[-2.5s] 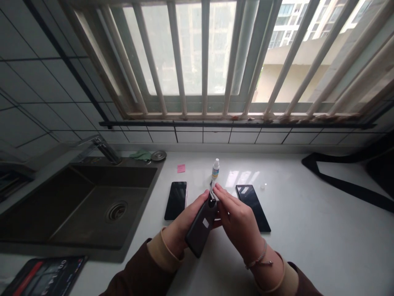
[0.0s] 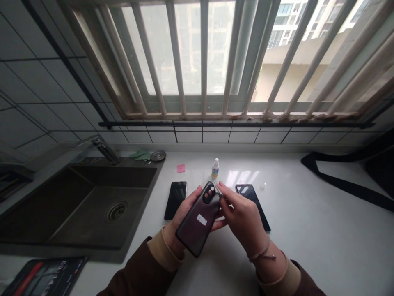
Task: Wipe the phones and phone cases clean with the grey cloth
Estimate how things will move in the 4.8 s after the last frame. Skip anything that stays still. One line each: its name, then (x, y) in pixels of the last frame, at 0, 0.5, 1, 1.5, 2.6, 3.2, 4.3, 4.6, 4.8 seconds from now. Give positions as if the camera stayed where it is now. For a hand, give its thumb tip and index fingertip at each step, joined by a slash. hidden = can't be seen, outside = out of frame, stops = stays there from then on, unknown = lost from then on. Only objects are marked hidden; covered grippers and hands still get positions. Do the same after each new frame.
translucent phone case with black rim: (199, 220) (198, 214) (185, 202) (181, 199) (184, 195) (199, 215) (189, 203) (204, 212) (210, 211)
grey cloth: (218, 189) (205, 201) (191, 230) (219, 200) (202, 219) (223, 193) (209, 215) (211, 209) (214, 207)
left hand: (204, 186)/(220, 190) (197, 183)/(210, 185) (177, 179)/(189, 178) (174, 176)/(187, 168) (176, 178)/(185, 169) (200, 186)/(205, 182) (186, 177)/(187, 175) (204, 192)/(199, 177) (204, 196)/(199, 180)
right hand: (225, 197)/(217, 184) (214, 208)/(201, 199) (205, 238)/(186, 232) (223, 193)/(216, 195) (214, 229)/(198, 216) (227, 193)/(218, 187) (214, 210)/(205, 211) (214, 203)/(207, 203) (219, 202)/(213, 203)

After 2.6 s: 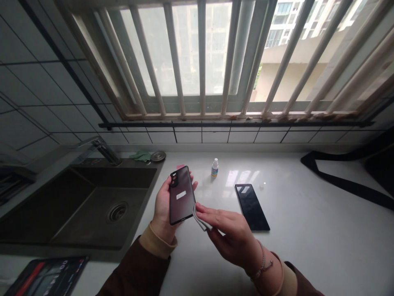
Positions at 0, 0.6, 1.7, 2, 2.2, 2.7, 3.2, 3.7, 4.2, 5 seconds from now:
translucent phone case with black rim: (182, 195) (196, 214) (186, 203) (201, 212) (208, 211) (212, 209) (209, 207) (208, 203) stops
grey cloth: (199, 219) (222, 193) (206, 214) (210, 209) (212, 207) (214, 205) (213, 206) (237, 192) (239, 198) (241, 187)
grey smartphone with barcode sticker: (252, 206) (252, 206) (252, 206) (252, 206) (252, 206) (252, 206) (252, 206) (252, 206) (248, 200) (241, 196)
left hand: (175, 178)/(184, 169) (199, 187)/(203, 182) (184, 177)/(185, 175) (202, 192)/(198, 177) (202, 196)/(198, 180) (202, 203)/(203, 190) (200, 200)/(205, 194) (238, 242)/(240, 228) (251, 259)/(261, 233) (236, 237)/(231, 215)
right hand: (211, 228)/(196, 215) (225, 193)/(217, 187) (212, 210)/(203, 211) (212, 203)/(206, 202) (218, 202)/(212, 203) (220, 201)/(214, 200) (219, 202)/(214, 203) (242, 192)/(242, 193) (244, 193)/(243, 193) (246, 183)/(242, 186)

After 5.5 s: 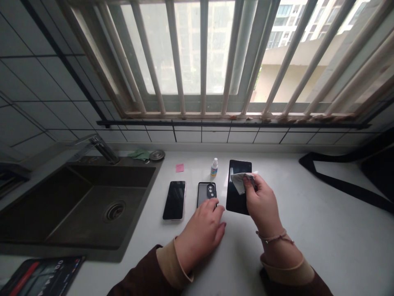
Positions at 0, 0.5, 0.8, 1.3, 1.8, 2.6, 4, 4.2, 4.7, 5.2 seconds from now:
grey cloth: (241, 183) (218, 197) (217, 196) (237, 180) (204, 193) (242, 176) (220, 189) (207, 202) (208, 223) (232, 181)
grey smartphone with barcode sticker: (239, 189) (218, 206) (217, 205) (223, 215) (211, 208) (214, 210) (211, 213) (206, 206) (198, 194) (211, 207)
left hand: (221, 221)/(226, 212) (209, 193)/(227, 193) (206, 189)/(226, 190) (214, 198)/(237, 215) (204, 190)/(220, 191) (210, 192)/(229, 201) (209, 194)/(220, 195) (202, 190)/(213, 189) (190, 183)/(208, 185) (202, 187)/(223, 193)
right hand: (245, 177)/(241, 181) (220, 190)/(217, 194) (221, 191)/(220, 199) (238, 185)/(234, 178) (217, 207)/(201, 198) (242, 178)/(236, 176) (227, 193)/(218, 185) (219, 205)/(206, 203) (215, 221)/(205, 223) (233, 185)/(228, 179)

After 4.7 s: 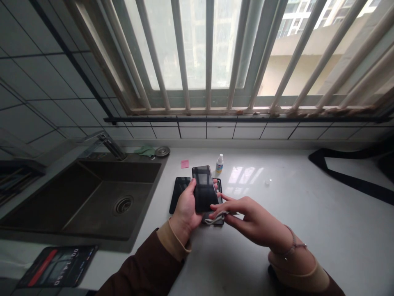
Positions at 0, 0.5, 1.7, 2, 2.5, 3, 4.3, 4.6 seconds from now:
grey cloth: (215, 218) (239, 177) (212, 192) (204, 206) (203, 214) (228, 177) (237, 179) (217, 186)
grey smartphone with barcode sticker: (205, 189) (218, 202) (217, 209) (211, 197) (205, 192) (217, 204) (217, 208) (210, 195)
left hand: (196, 179)/(213, 181) (208, 183)/(229, 189) (210, 183)/(229, 185) (202, 182)/(223, 190) (196, 180)/(214, 181) (212, 186)/(229, 192) (215, 190)/(228, 196) (204, 182)/(218, 181)
right hand: (223, 216)/(212, 218) (241, 180)/(234, 175) (223, 204)/(206, 192) (212, 218)/(198, 205) (212, 216)/(198, 210) (234, 186)/(225, 176) (243, 183)/(235, 173) (226, 201)/(216, 186)

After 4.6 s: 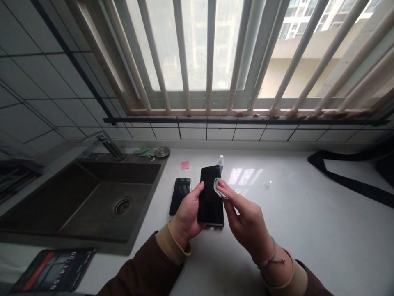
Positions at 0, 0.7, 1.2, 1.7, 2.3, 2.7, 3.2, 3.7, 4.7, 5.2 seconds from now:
grey cloth: (219, 188) (246, 185) (234, 184) (241, 186) (214, 198) (208, 209) (219, 191) (220, 194) (228, 191) (211, 211)
grey smartphone with barcode sticker: (211, 197) (211, 202) (223, 223) (217, 213) (209, 197) (203, 192) (195, 189) (191, 190) (183, 190) (182, 190)
left hand: (205, 183)/(219, 182) (210, 186)/(218, 191) (227, 204)/(233, 208) (220, 195)/(223, 200) (209, 185)/(216, 189) (204, 185)/(209, 189) (193, 179)/(201, 174) (187, 178)/(195, 181) (178, 177)/(188, 181) (180, 178)/(190, 182)
right hand: (228, 203)/(217, 187) (252, 178)/(246, 179) (243, 181)/(233, 183) (248, 182)/(238, 178) (224, 213)/(213, 196) (220, 222)/(208, 207) (227, 205)/(220, 187) (224, 202)/(217, 186) (233, 187)/(223, 185) (218, 213)/(205, 204)

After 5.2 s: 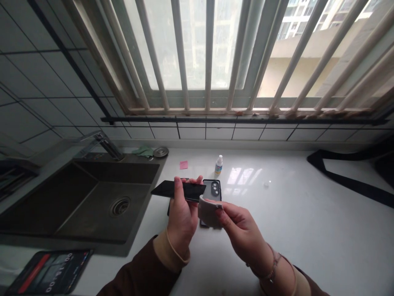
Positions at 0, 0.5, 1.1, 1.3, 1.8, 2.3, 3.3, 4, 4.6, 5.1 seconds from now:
grey cloth: (209, 211) (237, 184) (225, 186) (214, 190) (206, 217) (234, 199) (209, 193) (214, 230) (211, 196) (200, 239)
grey smartphone with barcode sticker: (180, 191) (213, 207) (216, 219) (211, 214) (200, 190) (204, 195) (215, 213) (205, 203) (213, 230) (204, 203)
left hand: (178, 178)/(188, 182) (219, 195)/(228, 198) (216, 195)/(228, 210) (211, 188)/(223, 202) (198, 179)/(205, 190) (195, 179)/(218, 185) (207, 185)/(223, 186) (195, 181)/(219, 189) (211, 188)/(230, 193) (193, 183)/(214, 188)
right hand: (217, 213)/(203, 205) (244, 179)/(235, 178) (232, 197)/(222, 186) (224, 205)/(211, 194) (223, 229)/(206, 230) (238, 184)/(230, 188) (223, 206)/(206, 192) (221, 217)/(204, 215) (219, 206)/(204, 191) (210, 237)/(188, 237)

